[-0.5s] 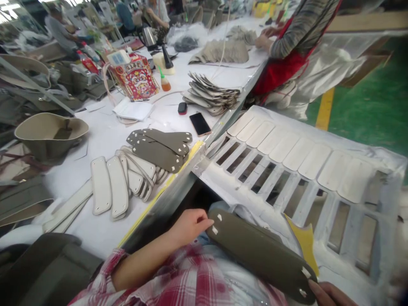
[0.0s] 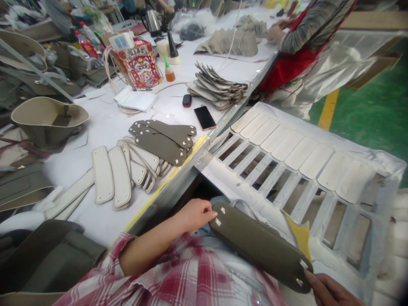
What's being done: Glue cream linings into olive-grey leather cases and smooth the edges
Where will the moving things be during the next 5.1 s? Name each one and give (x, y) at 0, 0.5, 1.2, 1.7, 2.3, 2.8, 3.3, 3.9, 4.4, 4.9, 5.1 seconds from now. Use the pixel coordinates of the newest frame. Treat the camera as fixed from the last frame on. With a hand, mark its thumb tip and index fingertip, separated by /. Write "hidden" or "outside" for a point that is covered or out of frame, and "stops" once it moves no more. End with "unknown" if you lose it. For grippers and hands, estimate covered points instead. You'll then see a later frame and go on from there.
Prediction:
olive-grey leather panel with white tabs: (260, 247) (262, 246) (263, 248) (267, 253) (268, 247) (269, 251) (270, 252) (276, 253) (260, 244) (257, 240) (258, 238)
left hand: (217, 214)/(208, 219) (217, 214)/(209, 220) (302, 300)/(325, 269) (306, 301)/(322, 271) (304, 295)/(314, 265) (308, 295)/(312, 264) outside/(325, 286) (261, 242)/(256, 227) (216, 215)/(208, 217) stops

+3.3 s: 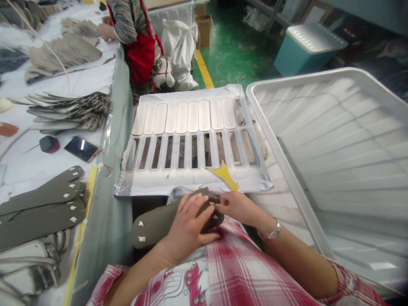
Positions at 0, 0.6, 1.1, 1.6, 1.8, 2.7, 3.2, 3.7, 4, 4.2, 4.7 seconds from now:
olive-grey leather panel with white tabs: (177, 220) (169, 222) (162, 225) (157, 225) (158, 222) (150, 227) (152, 226) (157, 220) (155, 221) (156, 222) (159, 229)
left hand: (217, 234)/(214, 207) (148, 230)/(145, 219) (123, 237)/(123, 243) (125, 236)/(123, 242) (126, 235)/(121, 242) (117, 234)/(117, 241) (125, 232)/(115, 242) (128, 231)/(127, 224) (125, 228)/(130, 216) (126, 228)/(131, 217) (118, 227)/(121, 212)
right hand: (216, 205)/(226, 210) (188, 220)/(187, 190) (145, 244)/(135, 217) (138, 247)/(130, 217) (139, 243)/(129, 217) (136, 244)/(128, 219) (134, 245)/(128, 220) (136, 245)/(128, 215) (132, 245)/(129, 216) (133, 230)/(135, 216) (145, 219)/(146, 202)

